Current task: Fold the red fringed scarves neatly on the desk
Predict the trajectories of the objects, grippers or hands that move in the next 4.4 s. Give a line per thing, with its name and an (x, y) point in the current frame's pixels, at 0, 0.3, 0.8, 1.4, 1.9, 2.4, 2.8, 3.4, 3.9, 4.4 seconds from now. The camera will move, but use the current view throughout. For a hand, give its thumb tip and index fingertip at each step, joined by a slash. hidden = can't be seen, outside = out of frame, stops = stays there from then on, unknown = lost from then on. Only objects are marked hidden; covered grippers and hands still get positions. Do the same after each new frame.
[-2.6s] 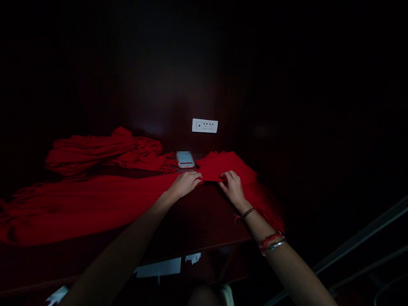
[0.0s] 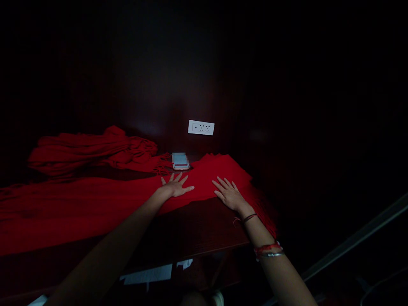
left hand: (195, 188)/(187, 176) (192, 197)/(186, 183) (187, 192)/(176, 182) (175, 186)/(164, 179) (175, 185)/(166, 178) (177, 198)/(170, 197) (174, 204)/(168, 198) (173, 204)/(168, 199) (127, 213)/(133, 207) unknown

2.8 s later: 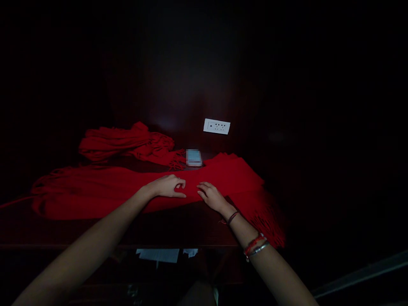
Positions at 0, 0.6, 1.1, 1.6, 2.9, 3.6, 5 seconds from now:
long red fringed scarf: (164, 189) (164, 187) (163, 191) (160, 189) (153, 192) (154, 194) (159, 181)
left hand: (185, 197)/(181, 191) (184, 197)/(180, 192) (146, 199)/(151, 194) unknown
right hand: (198, 191)/(195, 187) (195, 194)/(192, 193) (196, 196)/(192, 194) (197, 195)/(193, 193) (169, 202)/(168, 202) (168, 210)/(162, 204) (139, 193)/(136, 192)

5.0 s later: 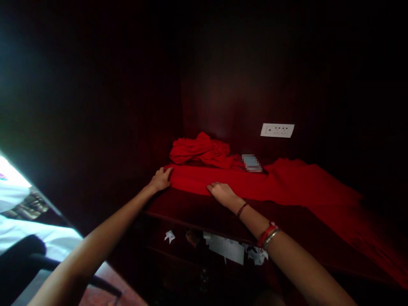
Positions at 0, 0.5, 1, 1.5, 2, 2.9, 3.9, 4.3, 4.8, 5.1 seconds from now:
left hand: (170, 182)/(172, 169) (169, 181)/(170, 171) (162, 176)/(163, 174) (168, 167)/(174, 166) (162, 163)/(171, 160) (154, 193)/(164, 182) (194, 184)/(193, 175) (197, 187)/(200, 178) (232, 197)/(242, 197) (239, 194)/(241, 195)
right hand: (214, 191)/(210, 190) (215, 190)/(212, 190) (212, 190)/(207, 187) (212, 183)/(211, 180) (220, 182)/(218, 181) (222, 204)/(218, 203) (233, 198)/(230, 188) (239, 197)/(235, 188) (269, 204)/(263, 197) (267, 202)/(262, 196)

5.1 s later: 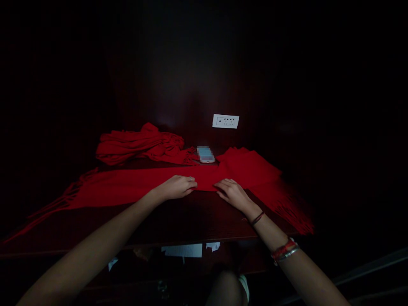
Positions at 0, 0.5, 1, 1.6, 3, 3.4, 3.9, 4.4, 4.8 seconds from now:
left hand: (192, 190)/(194, 190) (192, 193)/(194, 194) (205, 179)/(205, 173) (204, 178)/(198, 169) (195, 195)/(201, 188) (187, 189)/(200, 185) (197, 189)/(197, 187) (197, 190)/(197, 189) (196, 189)/(195, 190)
right hand: (218, 192)/(214, 187) (218, 190)/(219, 192) (218, 192)/(216, 181) (216, 179)/(216, 170) (213, 186)/(209, 178) (214, 190)/(207, 184) (212, 186)/(209, 185) (213, 186)/(211, 186) (208, 189)/(207, 185)

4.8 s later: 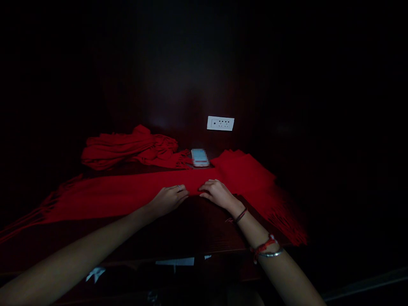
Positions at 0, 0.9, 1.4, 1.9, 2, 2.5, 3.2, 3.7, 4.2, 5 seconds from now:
long red fringed scarf: (169, 186) (164, 188) (162, 187) (163, 186) (163, 187) (163, 186) (163, 187) (164, 187) (169, 187) (209, 165)
left hand: (187, 196)/(187, 197) (187, 201)/(188, 200) (181, 199)/(183, 199) (170, 201)/(173, 202) (169, 202)/(172, 202) (170, 204)/(172, 203) (168, 205)/(171, 205) (174, 200)/(172, 200) (190, 172)/(186, 172) (216, 140)/(215, 138)
right hand: (200, 195)/(199, 191) (210, 200)/(209, 200) (199, 199)/(198, 199) (211, 199)/(210, 199) (226, 199)/(224, 197) (225, 198)/(223, 196) (223, 199)/(220, 196) (194, 201)/(193, 201) (193, 201)/(191, 200) (239, 167)/(229, 163)

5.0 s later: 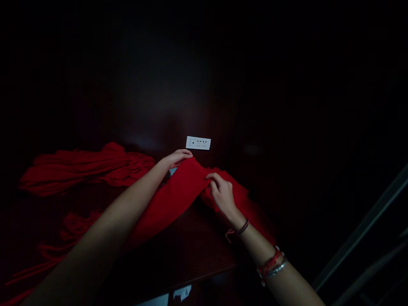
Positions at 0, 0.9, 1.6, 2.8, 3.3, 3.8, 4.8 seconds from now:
long red fringed scarf: (186, 183) (217, 197) (208, 197) (200, 194) (200, 193) (201, 194) (201, 191)
left hand: (194, 158)/(193, 157) (221, 174)/(218, 169) (188, 191)/(182, 191) (173, 187)/(174, 185) (177, 213)/(180, 208) (173, 216)/(176, 212) (169, 207)/(169, 209)
right hand: (214, 183)/(205, 180) (247, 192)/(244, 186) (242, 182)/(239, 175) (228, 172)/(226, 170) (207, 199)/(204, 192) (214, 207)/(207, 196) (218, 200)/(213, 200)

